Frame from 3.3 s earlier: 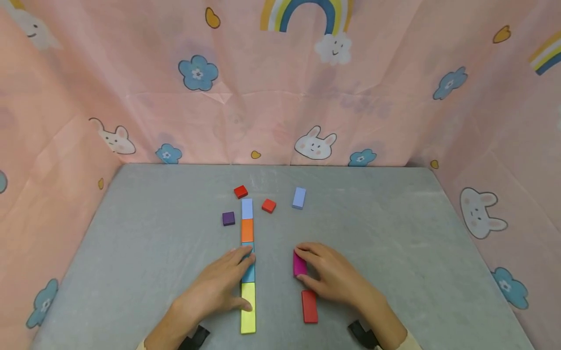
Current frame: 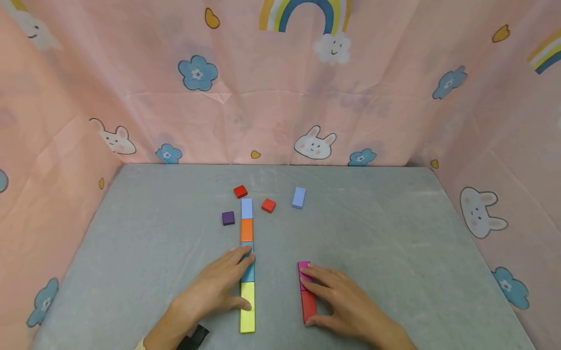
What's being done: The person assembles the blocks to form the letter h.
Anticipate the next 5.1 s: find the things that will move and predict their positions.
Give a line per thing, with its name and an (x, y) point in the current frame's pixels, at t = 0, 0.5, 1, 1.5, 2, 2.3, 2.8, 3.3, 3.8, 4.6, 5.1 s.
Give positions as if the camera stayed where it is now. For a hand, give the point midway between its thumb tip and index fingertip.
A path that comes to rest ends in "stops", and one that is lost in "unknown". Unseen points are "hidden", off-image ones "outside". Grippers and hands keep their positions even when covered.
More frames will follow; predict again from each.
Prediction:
small purple square block: (228, 218) (228, 218) (228, 218) (228, 218) (228, 218) (228, 218) (228, 218) (227, 219) (227, 218) (249, 224) (268, 236)
right hand: (310, 298) (304, 282) (285, 260) (271, 242) (250, 229) (239, 224) (231, 219) (230, 220) (231, 220) (253, 225) (273, 236)

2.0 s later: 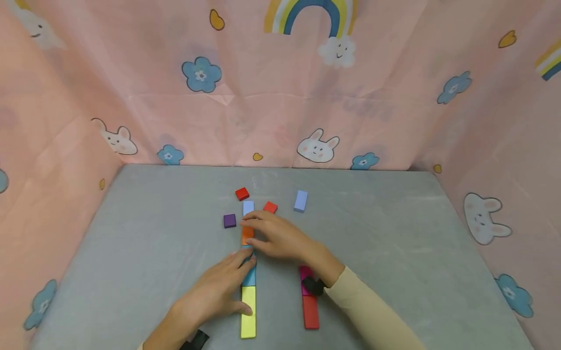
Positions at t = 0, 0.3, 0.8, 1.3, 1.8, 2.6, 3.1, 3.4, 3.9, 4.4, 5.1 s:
small purple square block: (230, 221) (230, 221) (230, 221) (228, 221) (229, 221) (251, 227) (270, 239) (281, 247) (300, 251) (306, 256) (305, 258)
right hand: (252, 232) (241, 226) (232, 222) (231, 222) (233, 222) (255, 228) (275, 239) (285, 247) (303, 251) (309, 256) (311, 257)

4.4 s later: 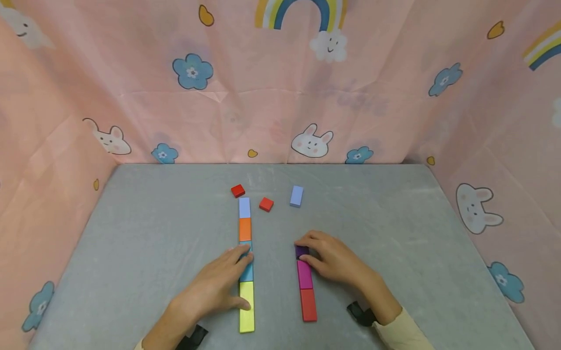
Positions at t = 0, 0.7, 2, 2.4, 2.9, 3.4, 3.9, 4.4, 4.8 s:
right hand: (305, 251) (307, 252) (306, 277) (306, 282) stops

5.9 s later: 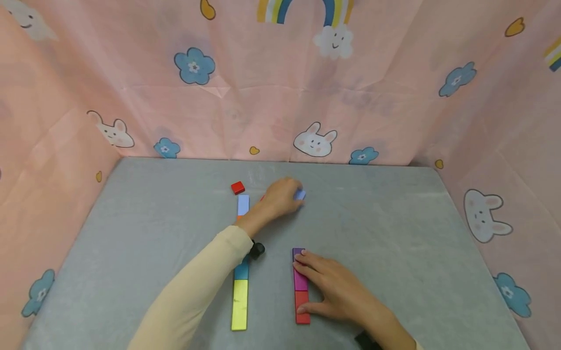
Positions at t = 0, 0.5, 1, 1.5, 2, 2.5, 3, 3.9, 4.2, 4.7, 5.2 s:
light blue rectangular block: (300, 195) (299, 206) (288, 209) (274, 226) (266, 235) (267, 237) (266, 239) stops
left hand: (310, 195) (309, 205) (298, 208) (287, 225) (280, 233) (280, 236) (280, 239) (277, 239) (278, 241) (280, 229) (278, 209)

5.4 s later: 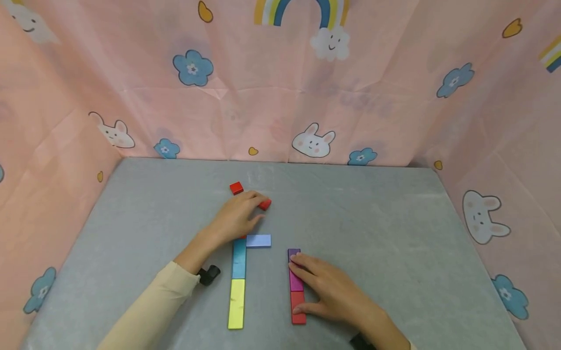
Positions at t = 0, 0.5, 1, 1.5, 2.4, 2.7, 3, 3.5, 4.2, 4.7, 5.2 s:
small orange-red square block: (265, 204) (268, 206) (267, 207) (275, 222) (280, 239) stops
left hand: (275, 208) (277, 205) (276, 209) (287, 221) (292, 239) (290, 241) (290, 240) (289, 240) (280, 225) (259, 199) (247, 186)

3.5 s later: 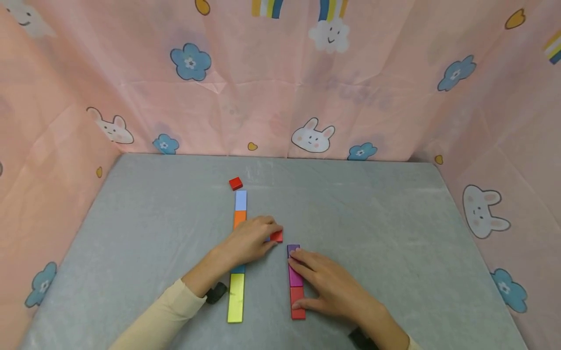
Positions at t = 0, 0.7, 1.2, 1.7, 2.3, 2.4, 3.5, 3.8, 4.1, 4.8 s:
small red square block: (236, 183) (236, 183) (236, 183) (236, 183) (237, 186) (236, 186) (227, 188) (223, 189) (225, 189) (268, 209)
left hand: (288, 236) (280, 221) (259, 195) (246, 182) (248, 185) (247, 186) (239, 188) (237, 188) (240, 190) (283, 211)

